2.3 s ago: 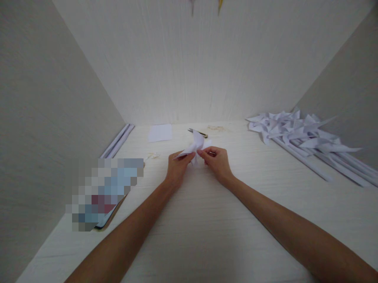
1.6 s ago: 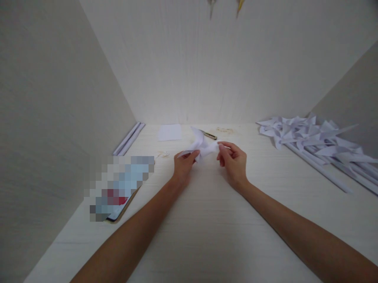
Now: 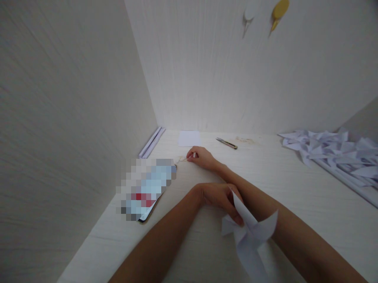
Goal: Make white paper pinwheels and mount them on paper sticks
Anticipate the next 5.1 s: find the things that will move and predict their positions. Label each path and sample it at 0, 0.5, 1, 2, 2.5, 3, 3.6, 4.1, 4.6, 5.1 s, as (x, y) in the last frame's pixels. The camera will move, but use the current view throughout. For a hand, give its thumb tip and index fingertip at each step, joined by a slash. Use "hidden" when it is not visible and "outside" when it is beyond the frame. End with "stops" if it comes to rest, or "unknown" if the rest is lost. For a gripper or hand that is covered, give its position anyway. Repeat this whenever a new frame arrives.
white paper pinwheel: (250, 233) (250, 233) (225, 156) (217, 153) (224, 153) (226, 154) stops
small wooden toothpick: (185, 160) (187, 159) (198, 159) (228, 157) (225, 159) (228, 161) hidden hidden hidden hidden
left hand: (242, 233)/(247, 224) (240, 234)/(247, 224) (224, 159)/(221, 156) (216, 156)/(215, 157) (221, 159)/(219, 163) (221, 161)/(221, 164) stops
right hand: (189, 159)/(187, 159) (190, 158)/(189, 159) (234, 147)/(234, 145) (229, 158)/(228, 161) (227, 160)/(229, 166) stops

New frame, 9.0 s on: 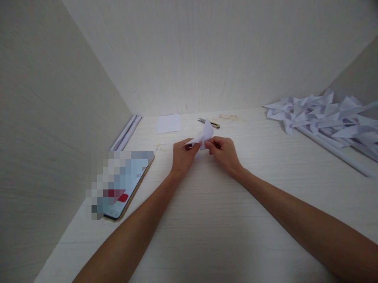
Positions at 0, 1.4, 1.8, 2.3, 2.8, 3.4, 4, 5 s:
left hand: (201, 143)/(202, 140) (201, 143)/(202, 142) (199, 143)/(201, 146) stops

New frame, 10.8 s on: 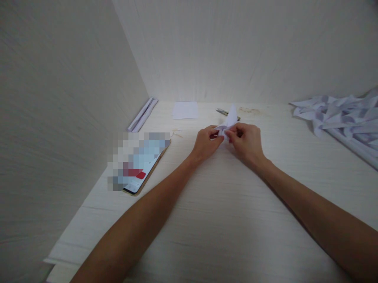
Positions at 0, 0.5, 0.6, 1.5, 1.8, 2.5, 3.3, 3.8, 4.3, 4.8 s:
white paper pinwheel: (227, 126) (228, 125) (228, 125) (228, 123) (227, 122) (227, 122) (231, 122) (229, 124) (234, 124) (235, 124)
left hand: (222, 137)/(228, 137) (223, 138)/(230, 135) (223, 138)/(230, 135) (224, 135)/(227, 138) (221, 128)/(218, 139) (222, 128)/(220, 138) (226, 132)/(228, 130) (227, 133)/(231, 127) (228, 134)/(233, 125) (228, 134)/(234, 126)

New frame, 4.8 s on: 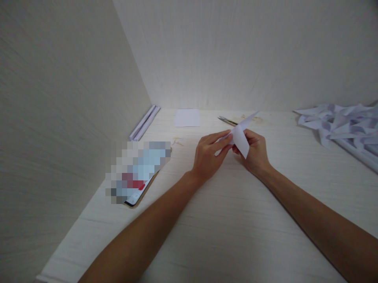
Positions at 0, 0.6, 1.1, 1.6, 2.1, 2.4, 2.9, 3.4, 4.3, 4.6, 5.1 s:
left hand: (230, 145)/(237, 137) (230, 145)/(236, 136) (229, 145)/(234, 136) (228, 146)/(234, 138) (229, 146)/(234, 136) (229, 146)/(234, 136) (230, 145)/(226, 122) (229, 143)/(234, 136) (230, 144)/(235, 135) (230, 144)/(234, 133) (229, 144)/(231, 134)
right hand: (230, 138)/(234, 143) (229, 139)/(233, 143) (229, 141)/(232, 145) (229, 143)/(233, 146) (235, 144)/(237, 147) (235, 143)/(236, 146) (228, 137)/(233, 141) (228, 139)/(233, 140) (231, 139)/(234, 141) stops

